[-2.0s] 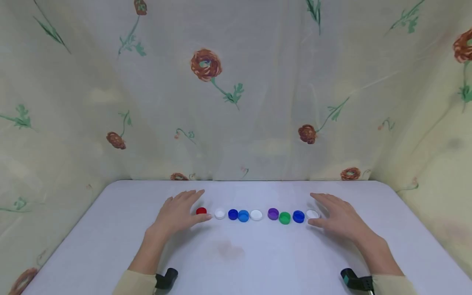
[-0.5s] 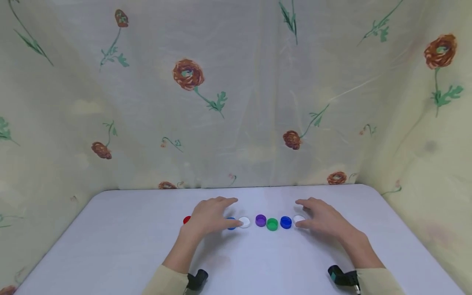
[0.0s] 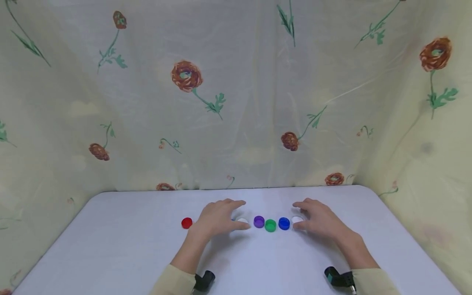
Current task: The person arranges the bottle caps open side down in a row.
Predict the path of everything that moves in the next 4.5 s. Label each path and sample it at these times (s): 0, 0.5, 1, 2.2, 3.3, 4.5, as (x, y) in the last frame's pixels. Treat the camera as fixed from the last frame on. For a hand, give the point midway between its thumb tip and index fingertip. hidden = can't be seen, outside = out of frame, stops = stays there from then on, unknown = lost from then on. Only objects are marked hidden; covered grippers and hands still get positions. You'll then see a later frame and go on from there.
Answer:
white bottle cap: (296, 220) (296, 220) (299, 220) (298, 212) (292, 212) (293, 209)
left hand: (252, 209) (264, 211) (273, 213) (292, 210) stops

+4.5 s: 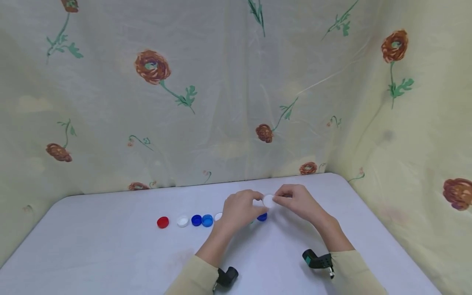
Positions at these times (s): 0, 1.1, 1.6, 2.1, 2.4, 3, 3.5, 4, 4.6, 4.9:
white bottle cap: (269, 201) (269, 200) (268, 201) (269, 204) (270, 204) (275, 205) (277, 208) stops
left hand: (270, 200) (271, 197) (270, 199) (270, 201) (270, 201) (266, 202) (264, 204) stops
right hand: (276, 196) (275, 200) (270, 199) (270, 201) (272, 203) (277, 202) (279, 204) (281, 207) (280, 206) (275, 206)

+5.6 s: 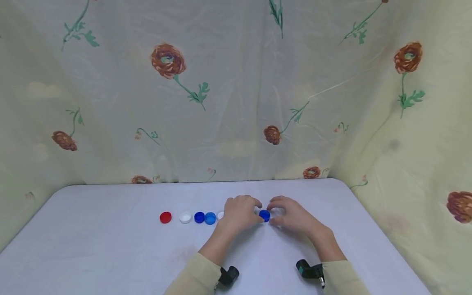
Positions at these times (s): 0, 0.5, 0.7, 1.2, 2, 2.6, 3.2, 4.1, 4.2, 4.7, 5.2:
dark blue bottle cap: (265, 216) (264, 216) (264, 214) (267, 210) (269, 203) stops
left hand: (266, 208) (264, 209) (264, 207) (268, 205) (271, 200) (269, 202) (269, 203) (271, 200) (271, 200) (270, 199) (268, 202)
right hand: (272, 211) (270, 211) (270, 210) (271, 205) (274, 200) stops

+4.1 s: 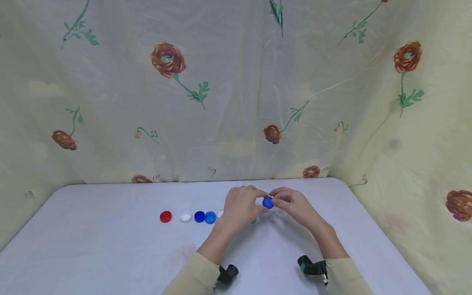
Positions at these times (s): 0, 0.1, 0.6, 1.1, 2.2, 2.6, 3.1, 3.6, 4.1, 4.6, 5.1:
dark blue bottle cap: (268, 202) (269, 202) (267, 201) (266, 202) (266, 210) stops
left hand: (271, 199) (271, 199) (270, 199) (268, 201) (263, 205) (264, 208) (264, 209) (262, 210) (256, 209) stops
right hand: (274, 198) (274, 199) (271, 199) (271, 200) (270, 206) (271, 208) (271, 209) (270, 208) (265, 208) (261, 210) (259, 211)

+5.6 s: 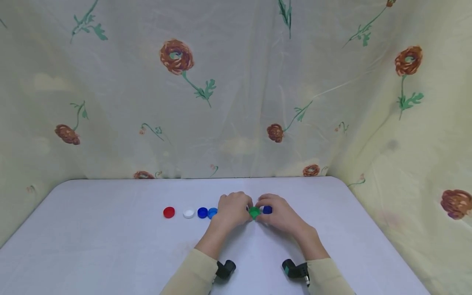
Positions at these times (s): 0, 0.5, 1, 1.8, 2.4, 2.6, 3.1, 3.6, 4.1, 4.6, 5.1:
green bottle cap: (254, 212) (257, 207) (258, 204) (259, 199) (259, 201) (259, 201) (261, 200) (260, 201) stops
left hand: (257, 207) (259, 202) (262, 200) (262, 197) (261, 199) (261, 199) (264, 197) (263, 200) (262, 200) stops
right hand: (260, 208) (261, 202) (264, 200) (264, 197) (265, 198) (265, 199) (267, 197) (267, 202) (263, 199) stops

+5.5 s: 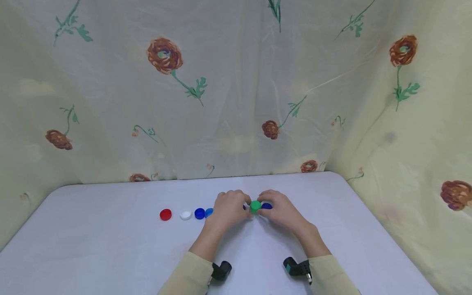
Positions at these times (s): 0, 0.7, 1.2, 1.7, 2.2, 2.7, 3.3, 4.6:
left hand: (256, 205) (255, 207) (255, 207) (251, 205) (247, 205) (243, 206) (242, 206) (245, 198)
right hand: (261, 201) (260, 204) (261, 206) (258, 203) (252, 202) (247, 202) (244, 206) (246, 198)

